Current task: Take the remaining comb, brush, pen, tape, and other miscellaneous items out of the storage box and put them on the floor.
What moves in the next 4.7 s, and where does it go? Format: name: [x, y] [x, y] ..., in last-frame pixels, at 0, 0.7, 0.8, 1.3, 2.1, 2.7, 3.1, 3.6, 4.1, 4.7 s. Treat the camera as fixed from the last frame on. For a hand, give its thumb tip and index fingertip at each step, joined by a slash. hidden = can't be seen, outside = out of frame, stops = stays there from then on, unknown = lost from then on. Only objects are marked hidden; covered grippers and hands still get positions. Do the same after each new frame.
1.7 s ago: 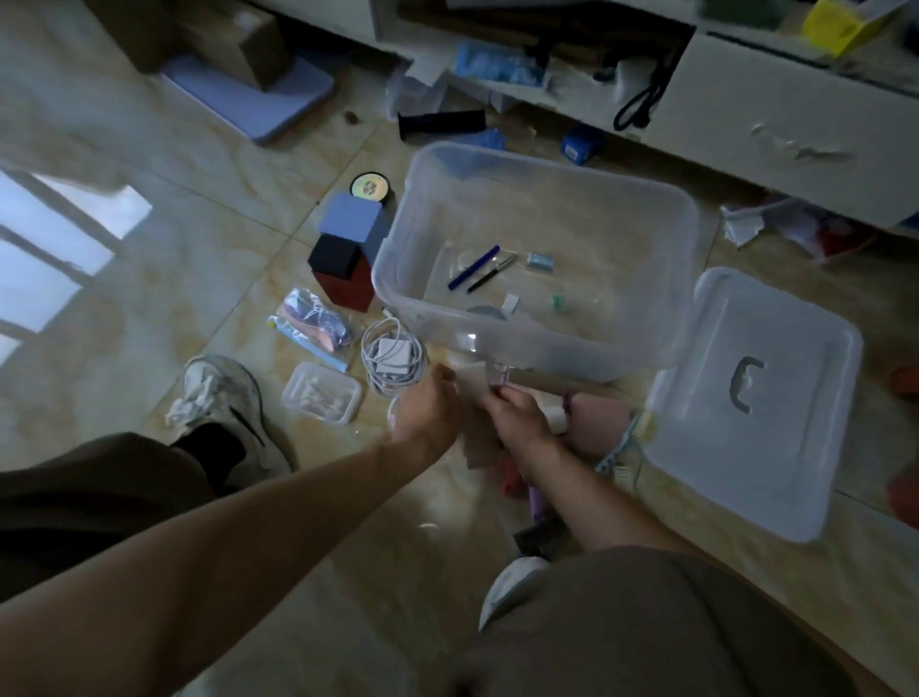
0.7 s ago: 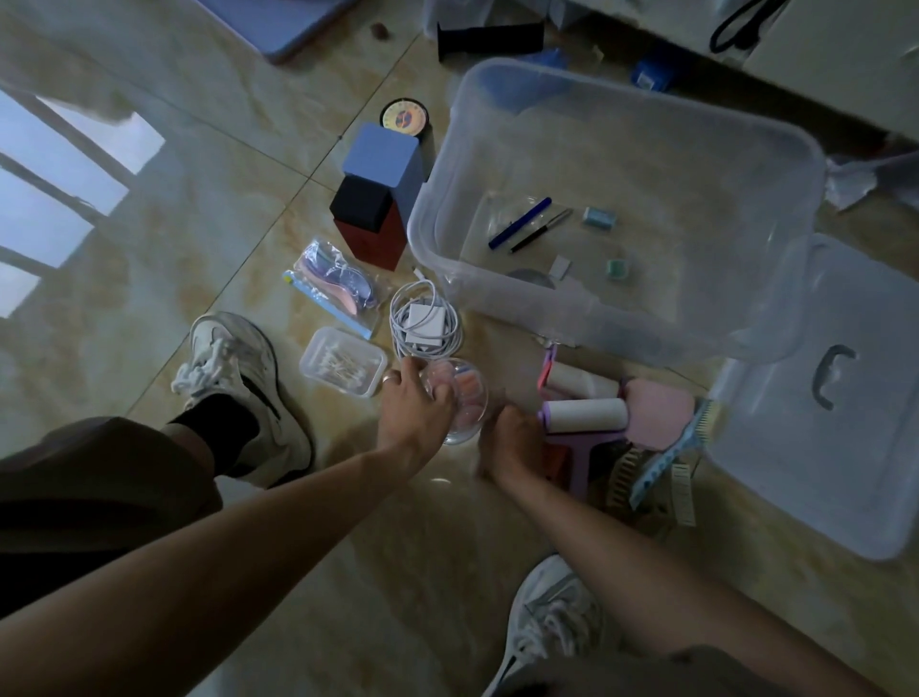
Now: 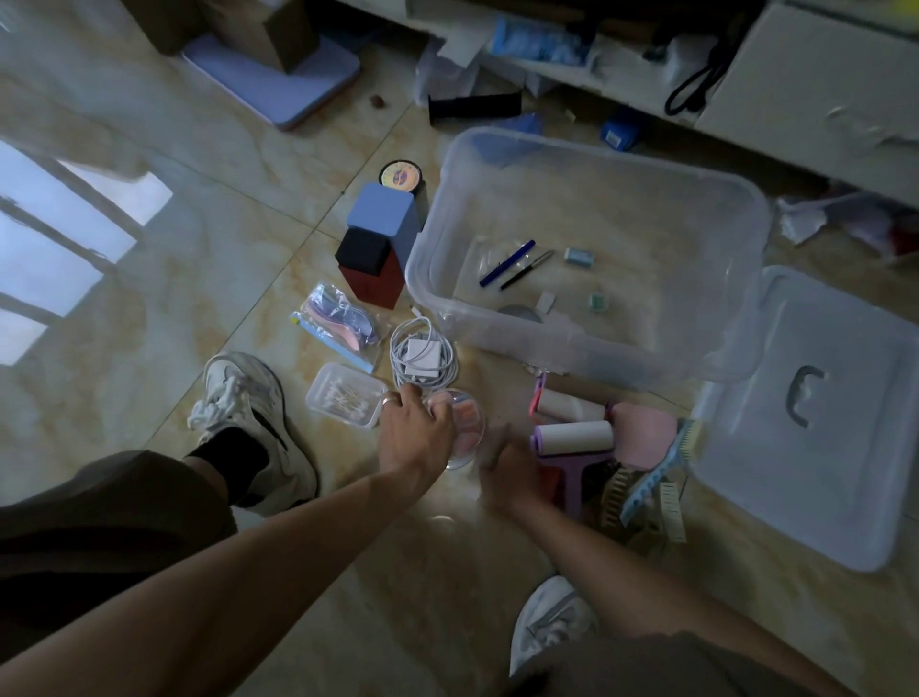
grey translucent ruler set with small clips: [518, 316] [518, 316] [518, 316] [518, 316] [518, 316] [518, 316] [518, 316] [518, 316] [521, 317] [504, 286]
left hand: [435, 401]/[423, 398] [431, 405]/[427, 401] [432, 405]/[427, 401] [435, 404]/[426, 399] [482, 361]/[503, 361] [509, 271]/[504, 279] [481, 328]/[473, 323] [485, 345]/[480, 344] [490, 346]/[490, 348] [514, 299]/[501, 308]
right hand: [487, 463]/[501, 449] [476, 466]/[526, 450] [484, 462]/[524, 439] [490, 477]/[501, 467] [531, 400]/[533, 405] [554, 282]/[541, 290] [514, 334]/[517, 303] [524, 347]/[526, 345] [526, 357]/[525, 352] [535, 341]/[536, 347]

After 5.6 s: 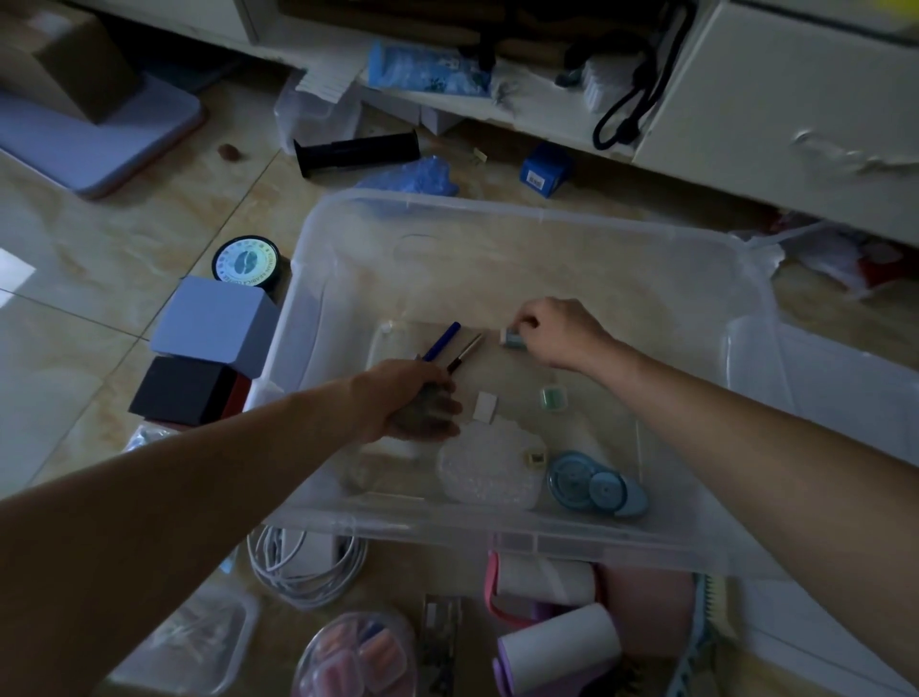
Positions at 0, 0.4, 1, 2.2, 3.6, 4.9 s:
small light blue eraser: [513, 338] [515, 369] [434, 334] outside outside outside
grey translucent ruler set with small clips: [424, 414] [420, 418] [433, 381] outside outside outside
left hand: [452, 382]/[455, 395] [451, 387]/[447, 401] [409, 315]/[453, 345] outside outside [460, 422]/[476, 409]
right hand: [523, 326]/[512, 331] [517, 381]/[518, 347] [429, 341]/[426, 355] outside outside/[444, 624] [555, 394]/[542, 365]

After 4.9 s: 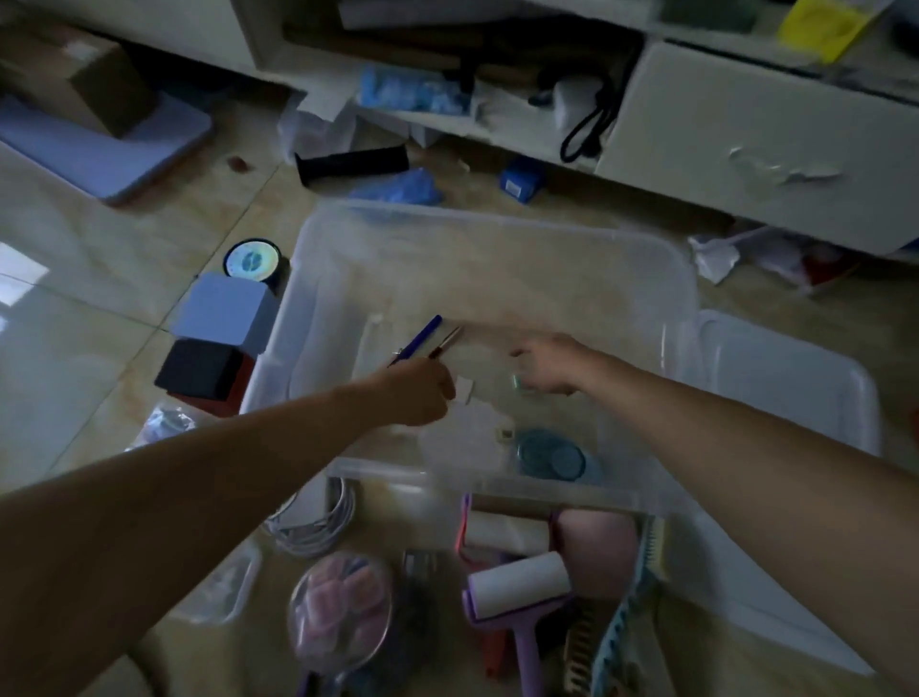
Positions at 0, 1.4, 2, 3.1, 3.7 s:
blue and black pens: [429, 341] [437, 325] [324, 477] [327, 665] [326, 659]
small green cube: [518, 379] [518, 368] [510, 501] hidden [371, 595]
left hand: [434, 397]/[450, 388] [436, 344]/[427, 354] [308, 554]/[313, 556] [351, 682]/[336, 681] [327, 674]/[320, 672]
right hand: [521, 376]/[512, 352] [472, 366]/[467, 375] [434, 527]/[437, 539] [415, 639]/[426, 621] [359, 609]/[364, 580]

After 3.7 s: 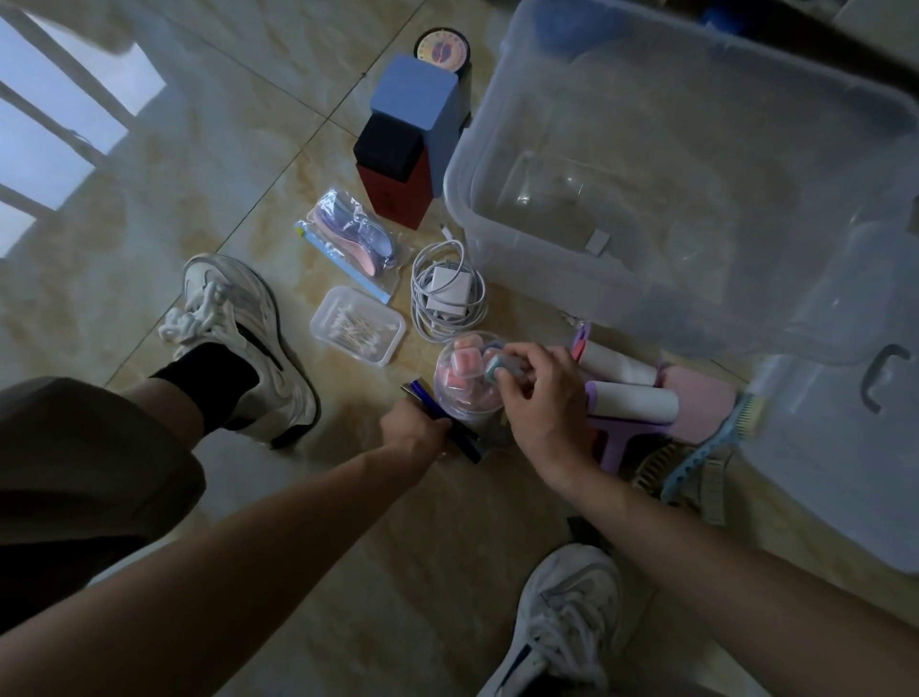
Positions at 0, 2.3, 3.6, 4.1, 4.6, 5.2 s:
blue and black pens: [441, 418] hidden [450, 439] stops
blue correction tape: hidden [639, 223] [519, 408] [518, 395] stops
left hand: [443, 426]/[437, 424] [578, 207]/[583, 215] [417, 414]/[419, 433] [437, 414]/[434, 438] [446, 405]/[446, 407] [519, 271]/[509, 280]
right hand: [499, 371]/[505, 353] [651, 208]/[648, 203] [542, 425]/[564, 399] [525, 445]/[546, 413] [578, 421]/[578, 431] [761, 218]/[728, 253]

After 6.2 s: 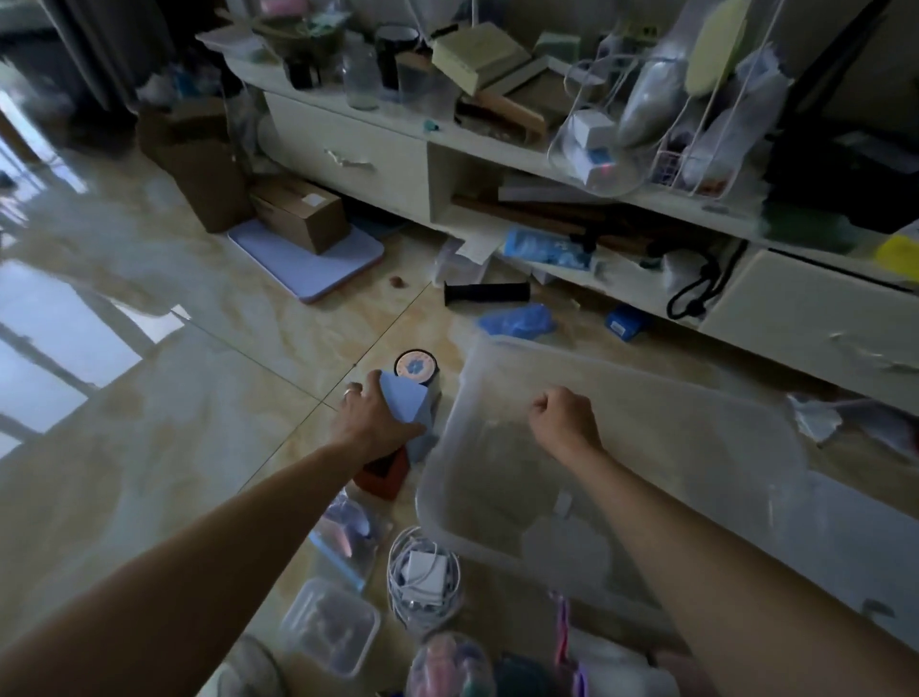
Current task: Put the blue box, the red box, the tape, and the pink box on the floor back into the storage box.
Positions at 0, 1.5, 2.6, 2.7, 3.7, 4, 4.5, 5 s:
blue box: [406, 402] [535, 477] [493, 450] stops
red box with black top: [382, 471] [388, 469] [396, 358] [420, 362] [541, 463] stops
clear jar with black lid: [416, 369] [416, 369] hidden hidden [424, 384] [415, 330] [601, 434] [584, 467]
left hand: [424, 430]/[378, 373] [376, 506]/[404, 436] [409, 326]/[395, 290] [432, 328]/[430, 283] [420, 396]/[424, 349] [421, 317]/[401, 276] [582, 397]/[556, 371] [518, 513]/[528, 444]
right hand: [541, 404]/[538, 409] [514, 462]/[524, 484] [464, 329]/[454, 338] [424, 364]/[425, 332] [534, 461]/[537, 461] [554, 375]/[552, 386] [582, 424]/[585, 425] [585, 452]/[592, 464]

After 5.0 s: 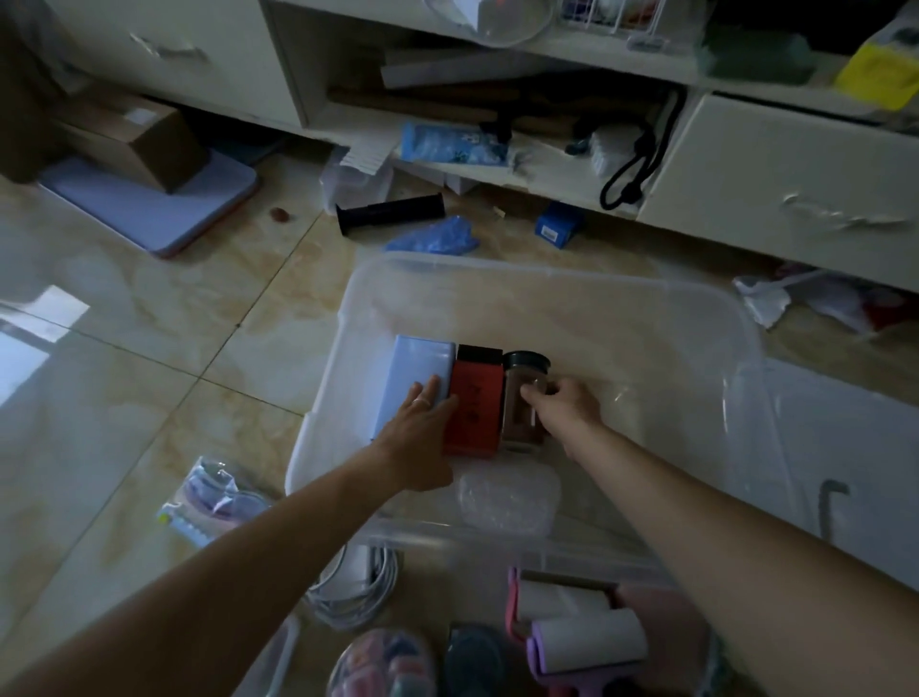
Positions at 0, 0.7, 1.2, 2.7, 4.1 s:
clear jar with black lid: [523, 400] [523, 378] stops
clear bag of pink and blue utensils: [215, 500] [215, 500] [200, 554] [460, 374] [454, 392]
left hand: [448, 469]/[453, 386] [301, 388]/[337, 379] [173, 518]/[182, 518] [480, 437]/[464, 386] [176, 520]/[197, 501]
right hand: [521, 383]/[532, 394] [371, 274]/[372, 283] [165, 483]/[175, 462] [483, 375]/[507, 375] [166, 516]/[160, 465]

